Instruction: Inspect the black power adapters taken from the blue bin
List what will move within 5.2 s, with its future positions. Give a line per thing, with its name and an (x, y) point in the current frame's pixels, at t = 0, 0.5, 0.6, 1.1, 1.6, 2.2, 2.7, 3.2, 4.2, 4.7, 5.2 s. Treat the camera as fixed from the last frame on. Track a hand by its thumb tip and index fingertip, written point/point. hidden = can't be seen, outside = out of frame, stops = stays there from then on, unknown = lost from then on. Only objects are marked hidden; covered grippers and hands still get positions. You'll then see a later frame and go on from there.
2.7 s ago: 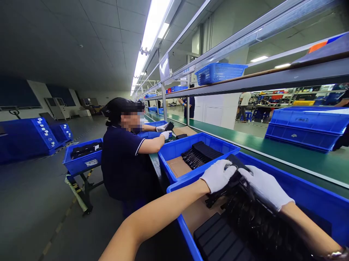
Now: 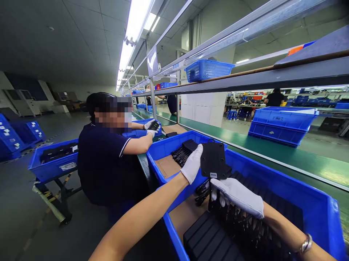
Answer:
left hand: (202, 145)/(206, 144) (201, 144)/(209, 147) (200, 144)/(210, 147) stops
right hand: (210, 178)/(215, 201) (211, 177)/(209, 194) (212, 176)/(208, 192) (212, 177)/(207, 191) (212, 176)/(207, 190) (212, 175)/(208, 190) (212, 175)/(207, 189) (213, 175)/(208, 189) (213, 175)/(208, 189) (212, 176)/(208, 189) (213, 175)/(217, 189)

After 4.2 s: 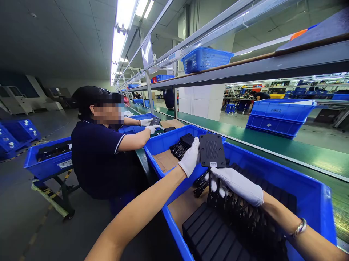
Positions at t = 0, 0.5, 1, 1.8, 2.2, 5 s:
black power adapter with white sticker: (212, 151) (212, 151) (214, 148) (208, 158) (278, 182) hidden
right hand: (211, 167)/(206, 181) (210, 168)/(206, 181) (211, 167)/(214, 181) (215, 172)/(218, 177) (315, 201)/(300, 192) unknown

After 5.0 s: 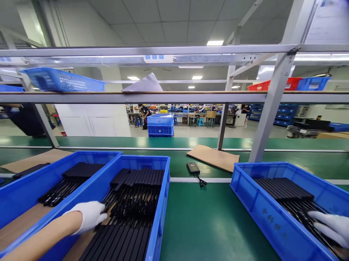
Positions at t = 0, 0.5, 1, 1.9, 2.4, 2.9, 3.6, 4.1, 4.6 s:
black power adapter with white sticker: hidden hidden (118, 177) (110, 158) (113, 163) (99, 174) (94, 171) (90, 171) (88, 172)
left hand: (104, 218)/(97, 224) (111, 220)/(111, 213) (113, 219)/(110, 224) (100, 172)/(104, 165) (104, 175)/(108, 168) (99, 170)/(104, 167) (87, 169)/(91, 166) (78, 169)/(81, 167) (83, 167)/(82, 166)

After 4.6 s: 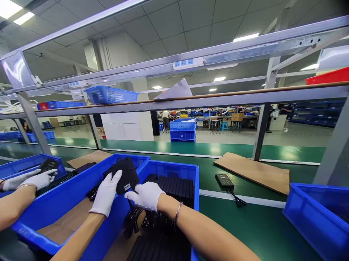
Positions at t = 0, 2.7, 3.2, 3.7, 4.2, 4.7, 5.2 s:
black power adapter with white sticker: (125, 176) (202, 215) (202, 213) (202, 211) (202, 209) stops
left hand: (121, 171)/(120, 169) (177, 189)/(195, 185) (178, 187)/(197, 189) (182, 187)/(199, 190) (181, 186)/(199, 196) stops

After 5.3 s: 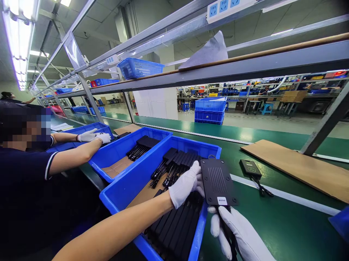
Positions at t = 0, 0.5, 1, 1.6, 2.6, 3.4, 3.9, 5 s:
black power adapter with white sticker: (218, 183) (219, 182) (220, 181) (221, 181) (222, 180) (222, 179) (227, 177) (228, 197)
left hand: (197, 160)/(215, 171) (199, 160)/(216, 174) (198, 160)/(216, 174) (200, 160)/(217, 174) (198, 160)/(217, 173) (200, 160)/(217, 174) (216, 176)/(219, 177) (254, 229)/(241, 195)
right hand: (219, 205)/(211, 217) (221, 202)/(210, 211) (223, 202)/(212, 210) (221, 203)/(212, 212) (225, 203)/(215, 216) (224, 200)/(215, 213) (223, 200)/(221, 221) (240, 236)/(239, 222)

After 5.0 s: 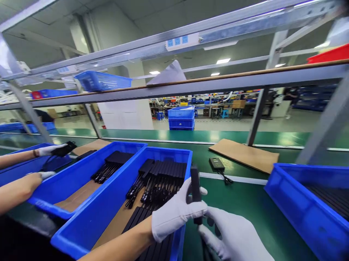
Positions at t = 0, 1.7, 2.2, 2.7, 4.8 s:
black power adapter with bundled cable: (216, 165) (216, 165) (216, 165) (222, 158) (202, 182)
left hand: (212, 210)/(206, 188) (213, 254)/(210, 237) (208, 248)/(207, 246) (215, 239)/(223, 234) (191, 177)/(197, 184)

